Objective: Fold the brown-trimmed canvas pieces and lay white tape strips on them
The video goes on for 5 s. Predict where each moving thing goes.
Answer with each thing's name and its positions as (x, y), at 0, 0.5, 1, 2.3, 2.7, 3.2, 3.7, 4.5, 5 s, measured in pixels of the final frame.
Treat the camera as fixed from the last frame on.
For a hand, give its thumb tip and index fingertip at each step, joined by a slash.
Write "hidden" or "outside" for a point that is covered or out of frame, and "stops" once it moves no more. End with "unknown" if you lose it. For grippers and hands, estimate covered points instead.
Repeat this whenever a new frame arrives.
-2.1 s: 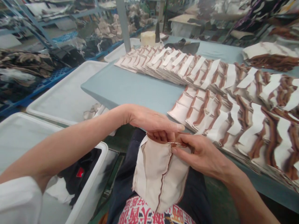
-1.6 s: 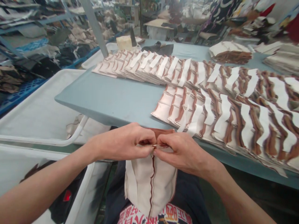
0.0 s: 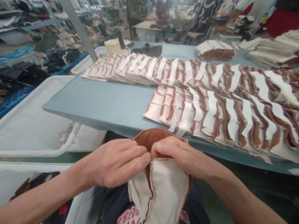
brown-trimmed canvas piece: (160, 180) (149, 182) (144, 183) (145, 184) (155, 189) (146, 185) (148, 185) (153, 186) (140, 186)
left hand: (141, 164)/(151, 163) (144, 161)/(151, 155) (147, 161)/(139, 167) (152, 166)/(146, 170) (145, 167)/(140, 174) (150, 172)/(132, 167) (147, 163)/(130, 173) (140, 163)/(144, 164) (140, 158)/(139, 165)
right hand: (151, 147)/(167, 161) (150, 158)/(168, 170) (155, 161)/(161, 170) (159, 163)/(161, 173) (160, 165)/(162, 177) (161, 157)/(162, 163) (159, 158)/(161, 164) (156, 161)/(157, 168) (156, 157)/(155, 158)

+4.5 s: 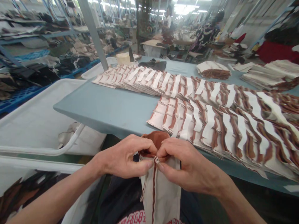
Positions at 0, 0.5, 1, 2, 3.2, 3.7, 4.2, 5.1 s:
brown-trimmed canvas piece: (159, 184) (147, 183) (153, 177) (154, 182) (147, 183) (143, 184) (145, 183) (155, 183)
left hand: (148, 162)/(151, 164) (148, 158)/(147, 164) (152, 157)/(152, 164) (154, 165)/(151, 170) (148, 157)/(136, 162) (143, 154)/(130, 163) (139, 153)/(141, 161) (146, 153)/(140, 161)
right hand: (162, 161)/(163, 167) (162, 159)/(161, 159) (153, 159)/(159, 157) (158, 159)/(160, 160) (148, 158)/(152, 158) (148, 158)/(149, 159) (150, 154)/(151, 156) (154, 157)/(161, 160)

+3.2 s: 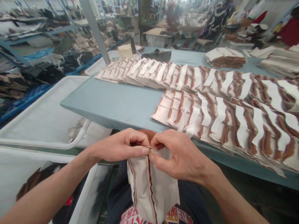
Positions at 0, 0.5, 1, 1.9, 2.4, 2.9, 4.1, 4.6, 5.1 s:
brown-trimmed canvas piece: (152, 179) (148, 180) (150, 178) (160, 179) (171, 176) (175, 179) (153, 177) (164, 177) (165, 158)
left hand: (152, 153)/(139, 157) (147, 149)/(134, 159) (143, 148)/(145, 156) (150, 148)/(144, 156) (156, 151)/(156, 155) (154, 146)/(159, 149) (140, 155)/(124, 165) (162, 161)/(159, 162) (167, 136)/(155, 148)
right hand: (152, 153)/(156, 153) (152, 153)/(153, 155) (154, 149)/(155, 151) (159, 152)/(166, 155) (163, 149)/(168, 153) (168, 154)/(169, 158) (177, 159)/(181, 165) (167, 156)/(171, 161) (163, 137)/(163, 133)

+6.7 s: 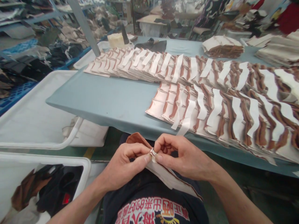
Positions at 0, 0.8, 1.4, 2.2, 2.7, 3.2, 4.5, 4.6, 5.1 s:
brown-trimmed canvas piece: (159, 169) (159, 170) (158, 170) (157, 166) (158, 167) (155, 166) (150, 164) (150, 163) (155, 158)
left hand: (151, 156)/(156, 165) (154, 160)/(156, 167) (154, 159)/(156, 165) (154, 156)/(157, 167) (153, 158)/(158, 165) (155, 161)/(162, 169) (154, 164)/(147, 177) (154, 163)/(148, 175) (154, 151)/(156, 162)
right hand: (155, 157)/(156, 157) (154, 158)/(156, 159) (154, 157)/(155, 159) (162, 154)/(161, 161) (159, 155)/(160, 160) (163, 158)/(161, 157) (157, 168)/(159, 172) (157, 167)/(159, 170) (163, 160)/(157, 157)

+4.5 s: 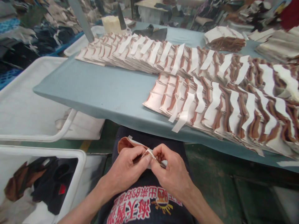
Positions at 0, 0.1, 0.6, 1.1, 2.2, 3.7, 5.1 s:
brown-trimmed canvas piece: (146, 156) (146, 155) (151, 150) (151, 149) (153, 156) (148, 144) hidden
left hand: (150, 156)/(143, 168) (150, 154)/(144, 166) (150, 143)/(152, 153) (155, 140)/(154, 153) (159, 142)/(150, 158) (150, 141)/(150, 150) unknown
right hand: (153, 160)/(155, 163) (153, 158)/(155, 161) (159, 152)/(154, 149) (162, 148)/(159, 148) (165, 151)/(164, 158) (156, 146)/(154, 148) (183, 131)/(178, 132)

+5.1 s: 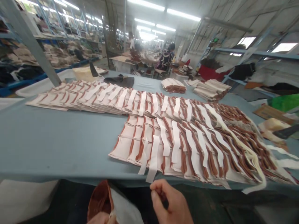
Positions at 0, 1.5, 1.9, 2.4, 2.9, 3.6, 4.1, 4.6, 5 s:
white tape strip: (145, 157) (124, 187) (127, 203) (139, 206) outside outside outside outside outside
right hand: (155, 191)/(150, 193) (104, 184)/(116, 190) (121, 209)/outside outside outside outside outside outside outside

